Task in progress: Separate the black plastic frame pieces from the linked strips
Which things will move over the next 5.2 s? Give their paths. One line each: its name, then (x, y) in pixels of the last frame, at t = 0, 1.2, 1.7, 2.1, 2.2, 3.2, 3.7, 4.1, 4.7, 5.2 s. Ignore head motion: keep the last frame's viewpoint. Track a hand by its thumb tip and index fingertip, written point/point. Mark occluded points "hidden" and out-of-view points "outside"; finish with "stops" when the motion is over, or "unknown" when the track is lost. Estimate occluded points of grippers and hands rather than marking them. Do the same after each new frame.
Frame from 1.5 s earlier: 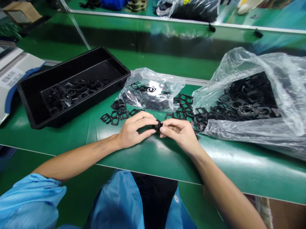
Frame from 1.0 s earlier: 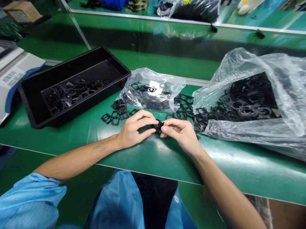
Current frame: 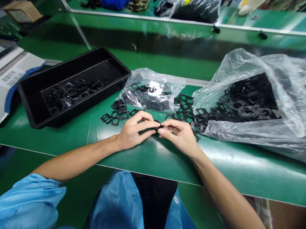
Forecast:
left hand: (155, 129)/(160, 125) (152, 123)/(150, 124) (153, 123)/(152, 123) (152, 123)/(151, 124) stops

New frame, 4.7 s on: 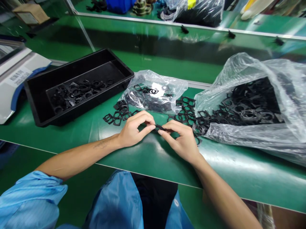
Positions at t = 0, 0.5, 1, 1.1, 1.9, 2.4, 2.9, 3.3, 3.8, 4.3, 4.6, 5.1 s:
left hand: (155, 125)/(153, 126) (154, 126)/(153, 128) (156, 130)/(155, 129) (157, 132)/(155, 130) (155, 128)/(153, 128) (156, 129)/(158, 128) (154, 127)/(156, 128) (156, 126)/(153, 125) (156, 129)/(154, 130) stops
right hand: (158, 129)/(159, 133) (159, 129)/(159, 132) (161, 129)/(161, 129) (162, 129)/(162, 130) (162, 129)/(166, 134) (165, 125)/(170, 126) (162, 122)/(162, 125) (162, 127)/(162, 126) (163, 128)/(161, 130) (166, 127)/(163, 130) (166, 126)/(163, 130) (166, 127)/(166, 129)

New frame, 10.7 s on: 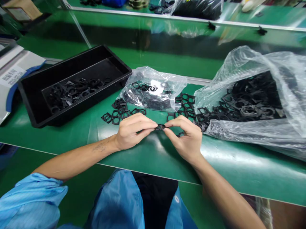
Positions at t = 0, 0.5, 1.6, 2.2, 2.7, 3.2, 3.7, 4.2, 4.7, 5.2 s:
black plastic frame piece: (160, 127) (161, 128) (158, 129) (159, 130) (159, 124) (159, 124) (160, 128) (160, 126) (159, 134) (157, 129)
left hand: (154, 127)/(158, 128) (157, 133)/(160, 132) (158, 130)/(157, 130) (160, 136)/(159, 133) (156, 124)/(155, 121) (158, 124)/(155, 122) (158, 132)/(157, 128) (160, 126)/(153, 125) (160, 134)/(159, 129) (159, 129)/(154, 126)
right hand: (164, 125)/(165, 128) (165, 125)/(165, 127) (161, 129)/(158, 132) (160, 130)/(160, 131) (161, 123)/(164, 123) (160, 124)/(159, 124) (158, 126)/(162, 127) (162, 123)/(163, 125) (157, 129)/(160, 131) (158, 131)/(157, 132)

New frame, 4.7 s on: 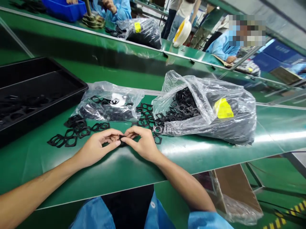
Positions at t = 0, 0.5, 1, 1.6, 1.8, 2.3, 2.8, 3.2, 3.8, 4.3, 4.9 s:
black plastic frame piece: (122, 141) (119, 136) (119, 133) (119, 132) (118, 133) (120, 135) (119, 136) (120, 134) stops
left hand: (122, 140)/(122, 136) (120, 136)/(116, 134) (120, 134)/(116, 131) (118, 133)/(117, 130) (117, 132)/(118, 130) (119, 137)/(120, 133) (119, 138)/(119, 136) (117, 134)/(119, 132) (118, 132)/(117, 129) (117, 130)/(114, 128) (118, 129)/(114, 129)
right hand: (118, 137)/(123, 138) (120, 138)/(120, 139) (120, 135)/(120, 138) (117, 134)/(123, 139) (116, 134)/(122, 138) (117, 133)/(124, 138) (118, 134)/(121, 135) (119, 133)/(123, 133) (119, 132)/(123, 130) stops

